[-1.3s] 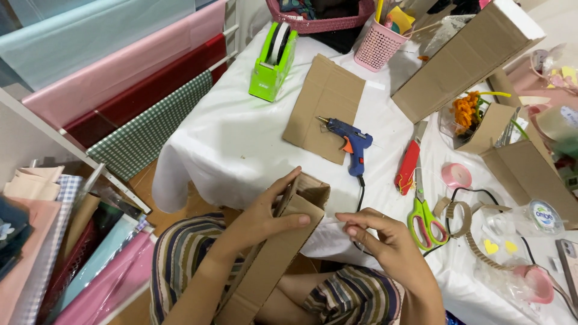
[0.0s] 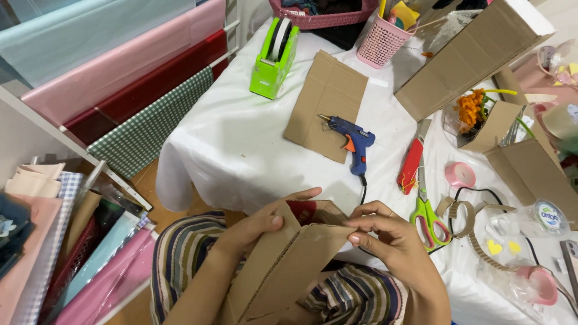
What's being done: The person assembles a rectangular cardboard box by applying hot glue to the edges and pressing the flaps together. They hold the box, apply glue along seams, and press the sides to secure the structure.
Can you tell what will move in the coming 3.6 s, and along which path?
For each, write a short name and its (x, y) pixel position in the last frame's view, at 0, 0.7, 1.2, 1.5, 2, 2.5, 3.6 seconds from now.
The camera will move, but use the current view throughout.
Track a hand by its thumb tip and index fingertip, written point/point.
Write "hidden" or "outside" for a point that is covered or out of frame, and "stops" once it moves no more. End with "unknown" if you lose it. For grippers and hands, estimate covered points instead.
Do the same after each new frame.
long rectangular cardboard box: (280, 266) (285, 260) (299, 257) (301, 259) (300, 290) (277, 278) (268, 193)
left hand: (283, 219)/(320, 191) (317, 236)/(297, 226) (324, 229)/(303, 222) (326, 236)/(302, 236) (312, 264)/(280, 252) (306, 198)/(295, 215) (186, 194)/(183, 166)
right hand: (352, 237)/(344, 227) (350, 235)/(345, 229) (358, 230)/(365, 198) (357, 232)/(358, 206) (359, 265)/(352, 257) (352, 242)/(344, 238) (348, 235)/(351, 235)

